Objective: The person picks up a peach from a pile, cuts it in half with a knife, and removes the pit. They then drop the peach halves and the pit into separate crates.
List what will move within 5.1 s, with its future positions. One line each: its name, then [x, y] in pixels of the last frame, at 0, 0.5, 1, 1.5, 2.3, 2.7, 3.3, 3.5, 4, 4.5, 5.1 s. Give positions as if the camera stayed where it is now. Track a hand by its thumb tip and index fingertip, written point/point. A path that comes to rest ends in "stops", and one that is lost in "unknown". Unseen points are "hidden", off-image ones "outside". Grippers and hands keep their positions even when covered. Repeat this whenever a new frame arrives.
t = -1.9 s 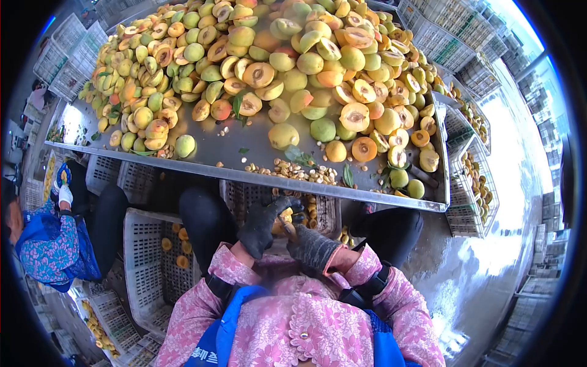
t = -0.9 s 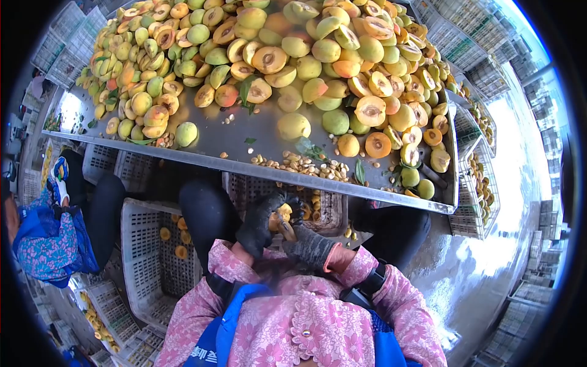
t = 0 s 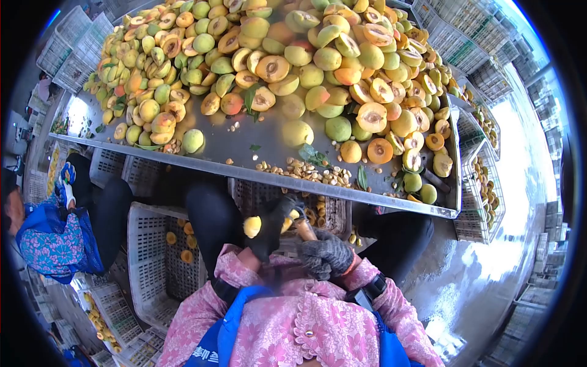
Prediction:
wooden-handled pitting knife: [304, 227] [317, 226] [333, 225] [320, 217] [306, 212] [326, 211] [314, 220] [305, 228] [298, 224] stops
yellow peach half: [288, 220] [251, 229] [214, 236] [180, 242] stops
large yellow peach half: [297, 134] [297, 134] [303, 128] [294, 199] [295, 207] [285, 210] [273, 212] [274, 219] [283, 219] stops
left hand: [297, 213]/[299, 202] [171, 194]/[167, 186] [325, 139]/[301, 123] [299, 186]/[309, 171] [299, 203]/[301, 194] [302, 219]/[296, 193] [286, 219]/[275, 186] [292, 224]/[287, 196] [291, 215]/[297, 217] [298, 220]/[294, 214] [296, 214]/[296, 213]
right hand: [302, 245]/[296, 244] [314, 242]/[314, 239] [329, 240]/[329, 235] [317, 245]/[320, 234] [302, 239]/[299, 204] [309, 230]/[314, 213] [312, 245]/[312, 230] [313, 251]/[307, 234] [309, 248]/[299, 227] [304, 246]/[288, 219] [306, 241]/[293, 215]

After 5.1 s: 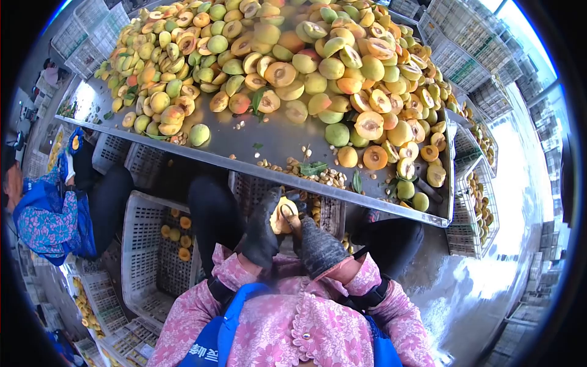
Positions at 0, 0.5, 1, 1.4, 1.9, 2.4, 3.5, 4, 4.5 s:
wooden-handled pitting knife: [292, 219] [291, 228] [293, 229] [293, 224] [286, 228] [293, 233] [302, 223] [316, 236] [330, 235]
large yellow peach half: [283, 216] [286, 218] [286, 223] [280, 212] [277, 208] [289, 217] [267, 207] [158, 223] hidden
left hand: [292, 207]/[292, 207] [284, 216]/[286, 205] [291, 218]/[294, 213] [288, 205]/[288, 200] [286, 204]/[285, 197] [296, 215]/[301, 209] [251, 192]/[268, 187] [151, 178]/[149, 173] [300, 113]/[306, 98]
right hand: [299, 237]/[289, 210] [293, 248]/[287, 227] [295, 250]/[294, 237] [294, 244]/[296, 231] [284, 252]/[284, 240] [286, 249]/[284, 244] [300, 238]/[306, 234] [311, 246]/[318, 238] [324, 246]/[330, 240]

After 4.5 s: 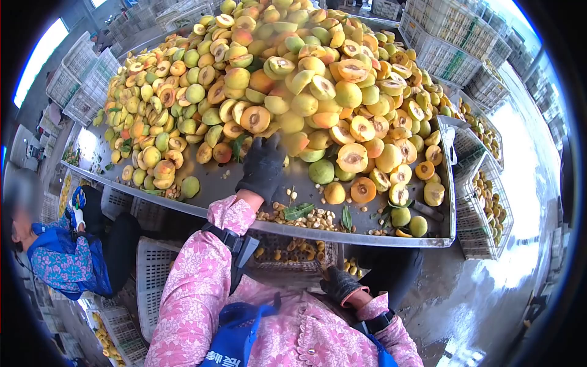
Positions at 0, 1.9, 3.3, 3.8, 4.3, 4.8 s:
wooden-handled pitting knife: [325, 272] [314, 260] [286, 264] [278, 268] stops
pale yellow peach half: [272, 147] [276, 251] [280, 253] [271, 256] [272, 258] [276, 259]
left hand: [278, 157]/[282, 142] [284, 248]/[291, 231] [278, 249]/[284, 239] [273, 251]/[275, 239] [274, 249]/[281, 243] [278, 250]/[286, 246]
right hand: [319, 282]/[326, 276] [307, 277]/[312, 267] [280, 280]/[275, 272] [274, 282]/[275, 283] [272, 287]/[271, 281] [276, 288]/[275, 284]

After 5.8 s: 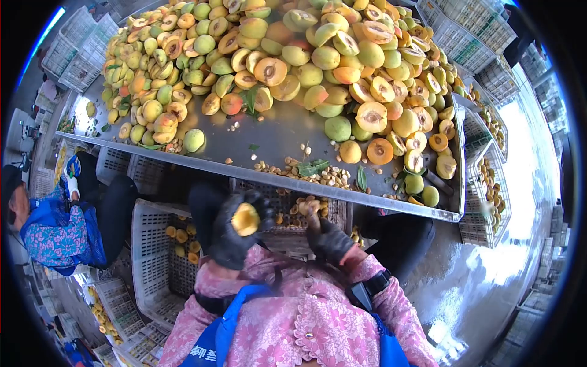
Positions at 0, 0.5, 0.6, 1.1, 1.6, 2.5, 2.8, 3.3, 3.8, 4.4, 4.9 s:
wooden-handled pitting knife: [312, 217] [314, 238] [316, 235] [325, 232] [340, 199] [319, 220] [316, 220] [305, 224] [300, 227] [297, 233] [297, 232]
yellow-orange peach half: [262, 99] [262, 99] [263, 99] [256, 126] [314, 198] [296, 208] [300, 213] [296, 213] [292, 217] [290, 226] [292, 225]
left hand: [240, 199]/[251, 195] [225, 134]/[223, 118] [258, 106]/[261, 89] [260, 117]/[254, 111] [311, 206]/[313, 183] [285, 186]/[310, 186] [294, 194]/[312, 197] [296, 208]/[301, 203] [295, 214]/[298, 204] [301, 225]/[306, 209] [300, 222]/[306, 209]
right hand: [314, 241]/[309, 237] [324, 252]/[311, 237] [325, 250]/[315, 236] [326, 247]/[322, 235] [324, 220]/[325, 204] [315, 243]/[319, 234] [314, 242]/[309, 215] [301, 247]/[296, 224] [294, 249]/[295, 239] [296, 255]/[283, 246] [298, 252]/[297, 248]

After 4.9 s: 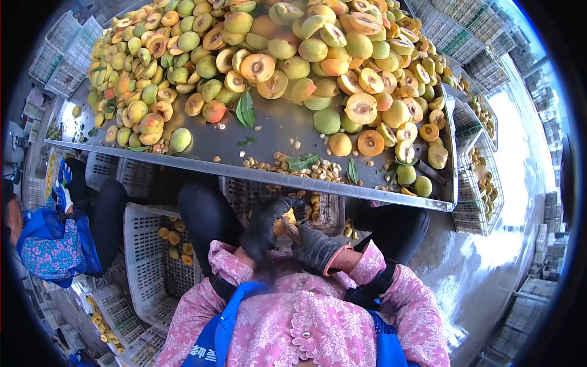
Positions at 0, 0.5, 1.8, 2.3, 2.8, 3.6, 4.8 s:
wooden-handled pitting knife: [290, 228] [284, 228] [315, 225] [299, 207] [299, 212] stops
green-skinned peach half: [211, 89] [211, 89] [202, 83] [256, 176] [280, 209] [283, 207] [277, 207]
left hand: [292, 218]/[297, 204] [279, 211]/[283, 201] [219, 85]/[215, 73] [266, 180]/[264, 150] [258, 180]/[292, 172] [268, 190]/[293, 177] [262, 184]/[290, 172]
right hand: [292, 249]/[291, 244] [281, 251]/[278, 245] [315, 241]/[313, 228] [298, 235]/[297, 216] stops

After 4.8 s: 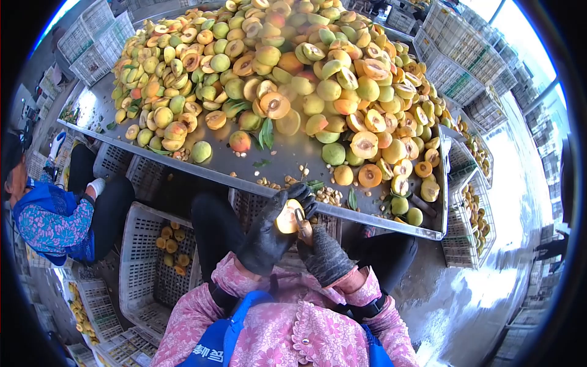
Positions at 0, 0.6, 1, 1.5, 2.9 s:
wooden-handled pitting knife: [304, 227] [301, 227] [297, 230] [293, 230] [278, 232]
left hand: [279, 196]/[302, 189] [284, 205]/[298, 188] [286, 210]/[300, 197] [287, 211]/[295, 203] [279, 211]/[279, 214]
right hand: [300, 248]/[300, 231] [299, 248]/[293, 221] [296, 253]/[291, 219] [296, 248]/[290, 227] [273, 246]/[274, 237]

